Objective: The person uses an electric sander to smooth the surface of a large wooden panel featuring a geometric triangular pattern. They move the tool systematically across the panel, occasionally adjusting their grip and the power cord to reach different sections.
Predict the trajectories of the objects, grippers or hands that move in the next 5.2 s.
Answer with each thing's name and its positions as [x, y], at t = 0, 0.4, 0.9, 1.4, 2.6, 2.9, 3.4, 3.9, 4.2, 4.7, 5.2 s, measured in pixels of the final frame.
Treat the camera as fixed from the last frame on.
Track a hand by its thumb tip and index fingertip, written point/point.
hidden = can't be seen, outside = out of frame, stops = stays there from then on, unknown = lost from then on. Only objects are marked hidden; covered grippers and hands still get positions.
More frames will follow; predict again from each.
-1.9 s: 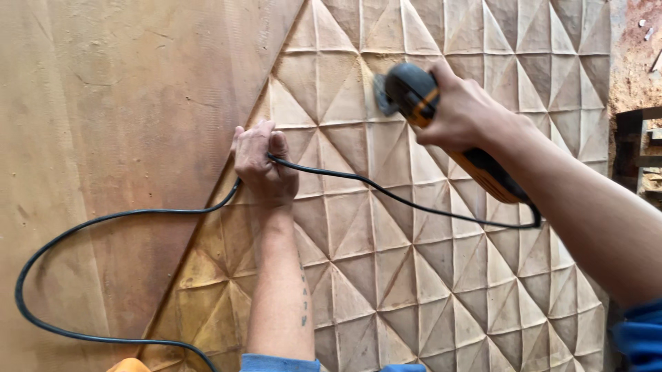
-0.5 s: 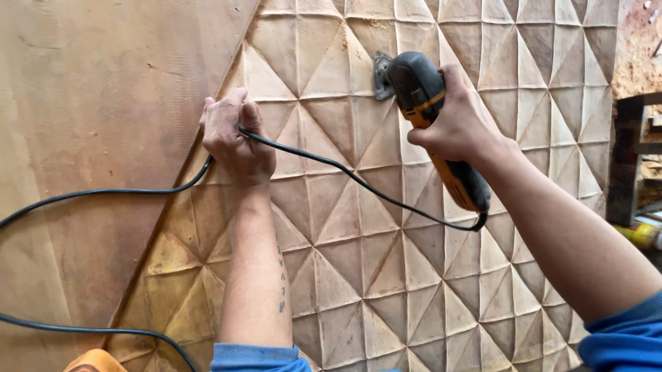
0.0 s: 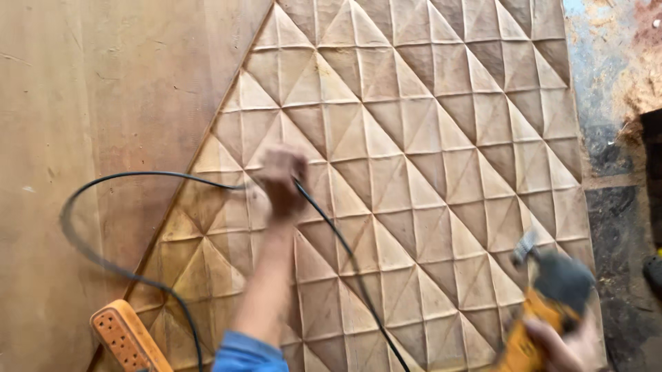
orange and black electric sander: [545, 310] outside outside outside outside outside outside outside outside [340, 13] [347, 0]
black power cord: [243, 187] [401, 310] [459, 359] [473, 352] [572, 185] [541, 128] [468, 83] [468, 80] [469, 76] [465, 78] [463, 79]
left hand: [301, 152]/[299, 155] [460, 285]/[452, 279] [503, 313]/[479, 308] [500, 309]/[474, 306] [564, 166]/[547, 184] [533, 106]/[520, 130] [450, 56]/[444, 90] [452, 58]/[442, 92] [452, 55]/[443, 91] [447, 53]/[442, 89] [444, 56]/[440, 93]
right hand: [524, 310]/[541, 275] outside/[622, 356] outside outside outside outside outside outside/[334, 23] outside/[331, 34] outside/[330, 25] outside/[331, 11]

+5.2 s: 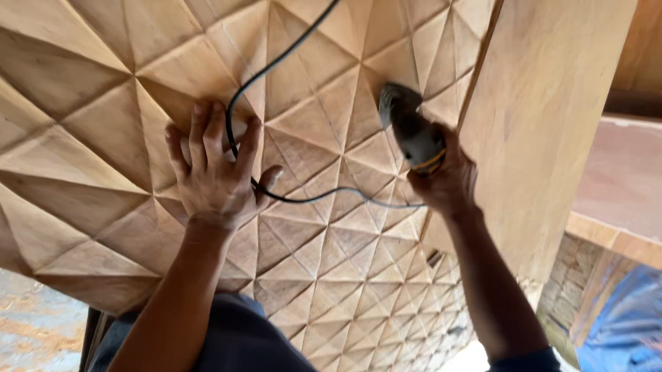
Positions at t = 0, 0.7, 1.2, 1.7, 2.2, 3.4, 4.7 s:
orange and black electric sander: [420, 147] [429, 139] [443, 154] [460, 119] [466, 131] [452, 135] [450, 135]
right hand: [423, 162]/[442, 122] [422, 159]/[444, 123] [437, 164]/[449, 119] [447, 143]/[441, 90] [452, 149]/[455, 96] [442, 153]/[450, 117] [441, 148]/[448, 110]

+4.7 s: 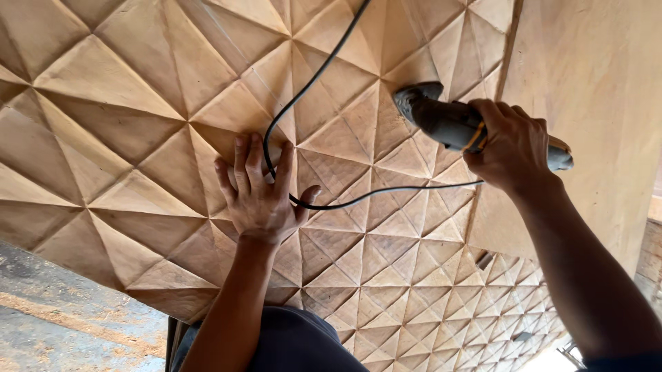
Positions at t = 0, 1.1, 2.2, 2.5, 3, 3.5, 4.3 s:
orange and black electric sander: [478, 130] [441, 280] [336, 368] [391, 260] [385, 175] [391, 164] [360, 171]
black power cord: [271, 170] [268, 161] outside [48, 43] [176, 87] [193, 80] [181, 78]
left hand: [316, 181]/[286, 142] [320, 179]/[288, 140] outside [157, 111]/[139, 94] [211, 121]/[192, 117] [215, 115]/[194, 110] [212, 118]/[191, 118]
right hand: [470, 143]/[472, 105] [427, 286]/[442, 261] outside/[356, 311] [355, 271]/[406, 242] [377, 197]/[405, 150] [368, 183]/[406, 152] [329, 174]/[378, 158]

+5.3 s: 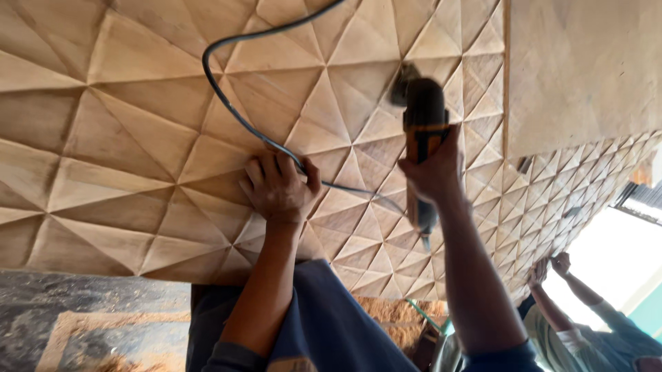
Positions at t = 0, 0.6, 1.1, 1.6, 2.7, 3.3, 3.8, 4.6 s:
orange and black electric sander: [424, 147] [428, 144] [414, 154] [404, 164] [405, 176] [406, 167] [403, 161] [381, 144]
black power cord: [259, 135] [255, 134] [254, 137] [250, 137] [247, 145] [244, 138] [117, 92] [155, 57]
left hand: [302, 157]/[288, 166] [301, 155]/[288, 163] [303, 157]/[287, 164] [307, 154]/[287, 157] [309, 158]/[287, 155] [307, 148]/[286, 147] [189, 160]/[172, 152] [362, 216]/[364, 177]
right hand: [400, 162]/[435, 135] [411, 163]/[441, 132] [386, 162]/[422, 141] [380, 159]/[415, 138] [383, 170]/[420, 151] [381, 159]/[417, 137] [379, 161]/[414, 152] [390, 167]/[405, 150]

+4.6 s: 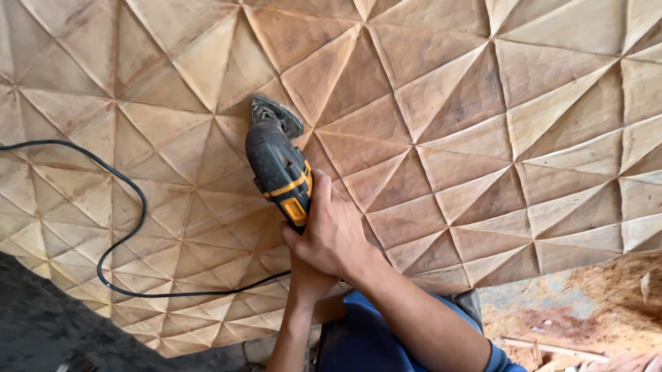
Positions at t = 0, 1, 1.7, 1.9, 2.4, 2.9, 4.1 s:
orange and black electric sander: [290, 186] [266, 182] [317, 165] [315, 163] [301, 151] [296, 171] [306, 205]
left hand: [353, 246]/[328, 207] [337, 249]/[313, 207] [372, 226]/[323, 168] [374, 215]/[333, 160] [366, 227]/[333, 163] [356, 236]/[319, 167] [319, 285]/[300, 191]
right hand: [288, 223]/[315, 168] [268, 223]/[287, 169] [318, 205]/[314, 152] [306, 198]/[307, 150] [295, 203]/[296, 155] [290, 210]/[284, 161] [293, 221]/[299, 196]

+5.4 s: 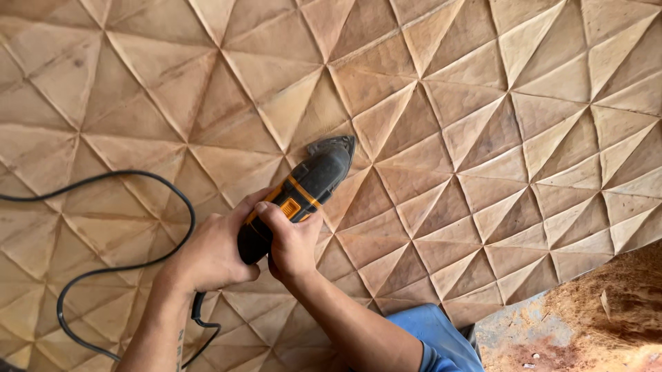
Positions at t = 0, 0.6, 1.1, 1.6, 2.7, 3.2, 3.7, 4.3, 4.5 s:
orange and black electric sander: [293, 205] [285, 208] [272, 212] [266, 209] [305, 199] [385, 247] [509, 184] [420, 143] [406, 145]
black power cord: [171, 253] [171, 253] [171, 253] [171, 253] [171, 253] [171, 253] [309, 303] [377, 309] [374, 308]
left hand: [258, 258]/[273, 177] [239, 267]/[264, 185] [232, 270]/[257, 188] [230, 265]/[255, 182] [291, 272]/[282, 214] [425, 304]/[374, 266] [456, 293]/[430, 266] [418, 277]/[406, 288] [415, 278]/[406, 291]
right hand: [262, 199]/[271, 191] [260, 215]/[271, 201] [248, 215]/[256, 204] [244, 210]/[252, 200] [279, 205]/[289, 196] [366, 281]/[382, 240] [508, 218]/[488, 148] [442, 153]/[392, 129] [434, 149]/[386, 132]

